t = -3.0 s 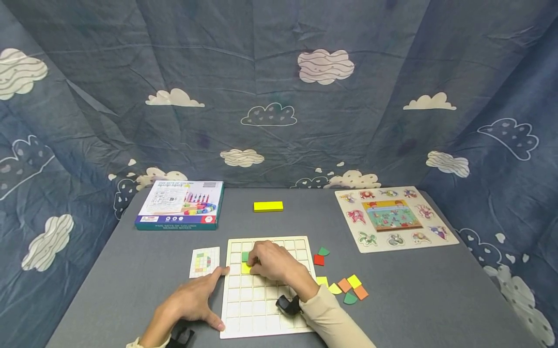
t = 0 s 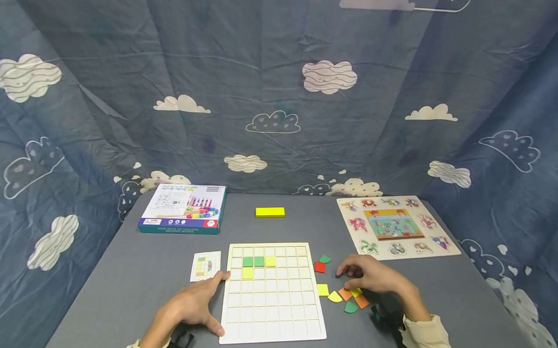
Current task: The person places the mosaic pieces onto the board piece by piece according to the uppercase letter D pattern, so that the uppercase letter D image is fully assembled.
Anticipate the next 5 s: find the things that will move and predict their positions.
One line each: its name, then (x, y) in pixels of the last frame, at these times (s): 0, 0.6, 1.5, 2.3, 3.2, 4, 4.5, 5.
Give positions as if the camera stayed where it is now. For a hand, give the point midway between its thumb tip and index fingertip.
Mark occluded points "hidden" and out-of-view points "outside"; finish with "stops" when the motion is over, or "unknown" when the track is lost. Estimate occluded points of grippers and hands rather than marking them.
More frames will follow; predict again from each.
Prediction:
yellow square tile: (356, 291) (356, 291) (354, 290) (354, 288) (341, 271) (307, 260) (295, 258) (278, 261)
right hand: (347, 279) (359, 284) (361, 287) (362, 287) (347, 267) (314, 256) (300, 256) (283, 257)

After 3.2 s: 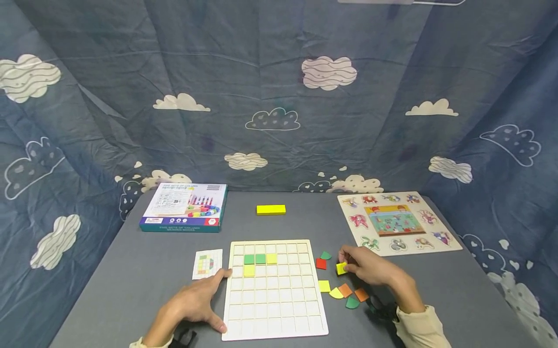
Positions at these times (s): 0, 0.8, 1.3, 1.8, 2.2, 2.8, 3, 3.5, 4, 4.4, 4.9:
yellow square tile: (342, 268) (308, 257) (296, 255) (279, 258) (258, 261) (252, 274) (251, 275) (248, 281) stops
right hand: (348, 264) (315, 253) (301, 253) (284, 254) (267, 257) (263, 269) (261, 269) (261, 276) (261, 281) (261, 281) (276, 286)

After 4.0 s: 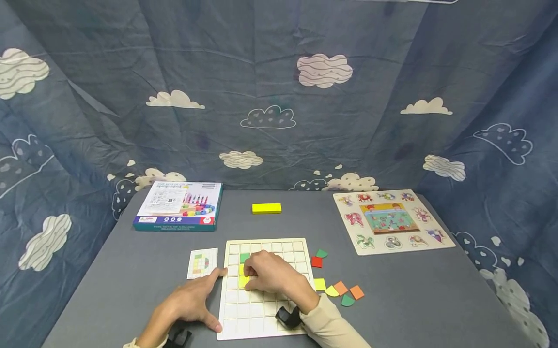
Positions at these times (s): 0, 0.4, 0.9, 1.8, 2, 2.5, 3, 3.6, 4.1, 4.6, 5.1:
yellow square tile: (319, 284) (319, 284) (319, 284) (320, 284) (320, 285) (320, 285) (320, 284) (320, 283) (321, 280) (312, 277) (299, 274)
right hand: (257, 280) (257, 280) (271, 285) (325, 285) (327, 285) (326, 285) (326, 285) (326, 285) (326, 282) (318, 279) (306, 275)

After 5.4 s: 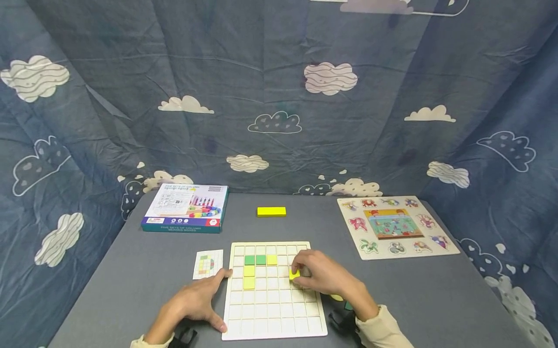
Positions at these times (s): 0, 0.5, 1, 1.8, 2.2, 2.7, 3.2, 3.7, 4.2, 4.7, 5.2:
yellow square tile: (295, 275) (273, 272) (250, 283) (248, 295) stops
right hand: (301, 276) (281, 274) (260, 284) (257, 295) (258, 295) (260, 296) (275, 289) (289, 287) (312, 283) (341, 281) (361, 284)

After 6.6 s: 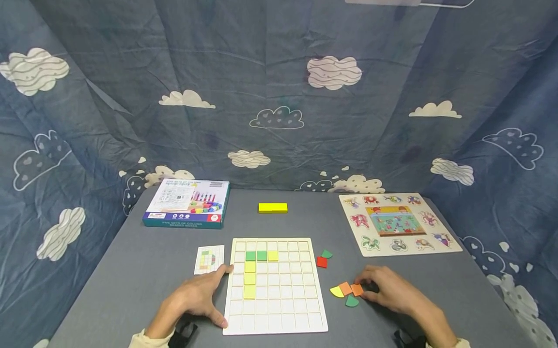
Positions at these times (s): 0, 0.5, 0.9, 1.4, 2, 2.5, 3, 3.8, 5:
orange square tile: (357, 289) (349, 281) (332, 277) (307, 277) (284, 281) (271, 287) (255, 295) (249, 306) (248, 306)
right hand: (364, 290) (355, 280) (338, 277) (314, 276) (292, 280) (279, 286) (264, 293) (259, 305) (260, 305)

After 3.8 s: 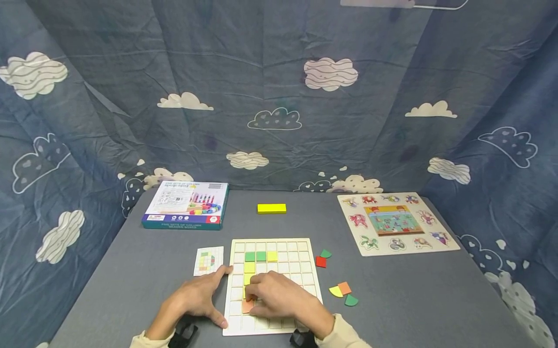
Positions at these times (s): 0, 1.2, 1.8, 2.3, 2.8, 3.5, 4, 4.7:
orange square tile: (344, 288) (344, 288) (344, 288) hidden hidden (344, 289) (345, 288) (331, 280)
right hand: (258, 305) (259, 305) (276, 299) (307, 293) (339, 285) (348, 289) (350, 288) (335, 280)

